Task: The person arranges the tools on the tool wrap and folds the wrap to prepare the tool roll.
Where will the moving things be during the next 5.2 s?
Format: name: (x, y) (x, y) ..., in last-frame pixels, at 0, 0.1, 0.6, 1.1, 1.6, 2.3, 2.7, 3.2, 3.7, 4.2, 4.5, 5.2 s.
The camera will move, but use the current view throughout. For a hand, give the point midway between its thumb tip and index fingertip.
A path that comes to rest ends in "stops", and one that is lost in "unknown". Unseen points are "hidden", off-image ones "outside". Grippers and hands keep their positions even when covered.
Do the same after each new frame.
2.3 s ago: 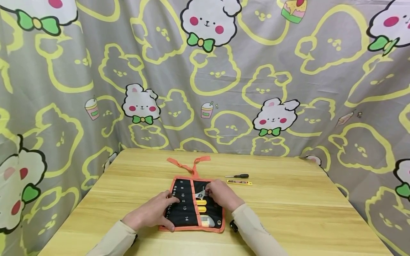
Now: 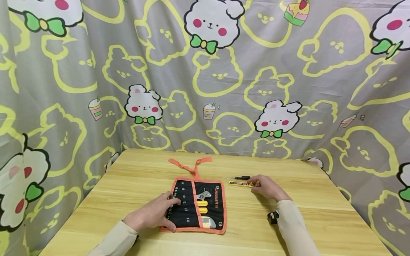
yellow utility knife: (241, 183) (241, 183) (241, 184) (241, 184) (240, 182) (232, 179) (225, 181) (215, 185) (209, 188) stops
right hand: (250, 188) (250, 188) (248, 189) (248, 189) (247, 185) (240, 182) (233, 184) (223, 186) (217, 188) stops

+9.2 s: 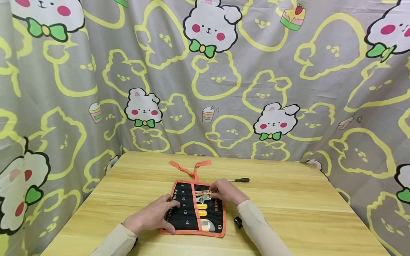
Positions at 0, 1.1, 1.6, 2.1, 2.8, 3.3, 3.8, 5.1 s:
right hand: (209, 196) (210, 193) (208, 192) (205, 193) (207, 192) (204, 193) (202, 192) (200, 193)

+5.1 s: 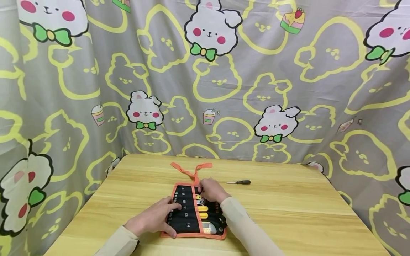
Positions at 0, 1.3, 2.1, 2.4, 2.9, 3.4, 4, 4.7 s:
black-handled screwdriver: (240, 182) (240, 182) (240, 182) (240, 182) (240, 181) (240, 182) (236, 182) (229, 183)
right hand: (201, 195) (239, 183) (248, 183) (248, 184) (249, 184) (249, 184) (245, 184) (237, 185)

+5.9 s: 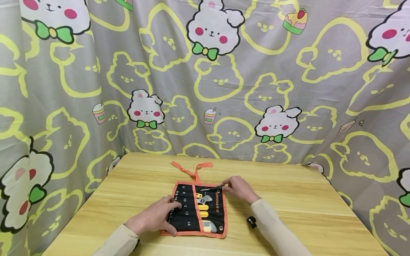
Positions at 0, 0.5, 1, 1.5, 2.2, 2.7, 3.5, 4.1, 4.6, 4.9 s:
black-handled screwdriver: (215, 188) (210, 189) (209, 187) (206, 187) (203, 187) stops
right hand: (222, 188) (219, 188) (217, 188) (213, 189) (208, 190) (205, 191) (207, 191) (205, 191) stops

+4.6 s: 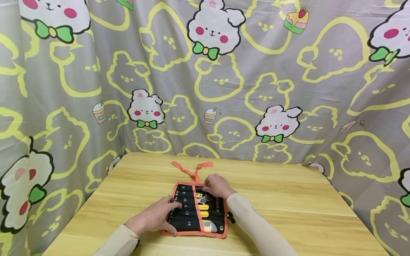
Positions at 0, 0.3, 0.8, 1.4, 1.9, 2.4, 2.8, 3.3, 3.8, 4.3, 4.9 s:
black tool wrap with orange trim: (197, 210) (197, 210) (197, 210) (197, 210) (201, 210) (207, 212) (207, 212) (209, 212) stops
black-handled screwdriver: (200, 188) (202, 188) (201, 189) (210, 193) stops
left hand: (181, 223) (181, 223) (181, 223) (181, 223) (185, 223) (191, 228) (190, 237) (187, 237) (183, 234) (189, 225) (191, 224)
right hand: (203, 192) (204, 192) (202, 192) (204, 192) (217, 211) (221, 236) (223, 236) (225, 236) (226, 236) (229, 226) (230, 225)

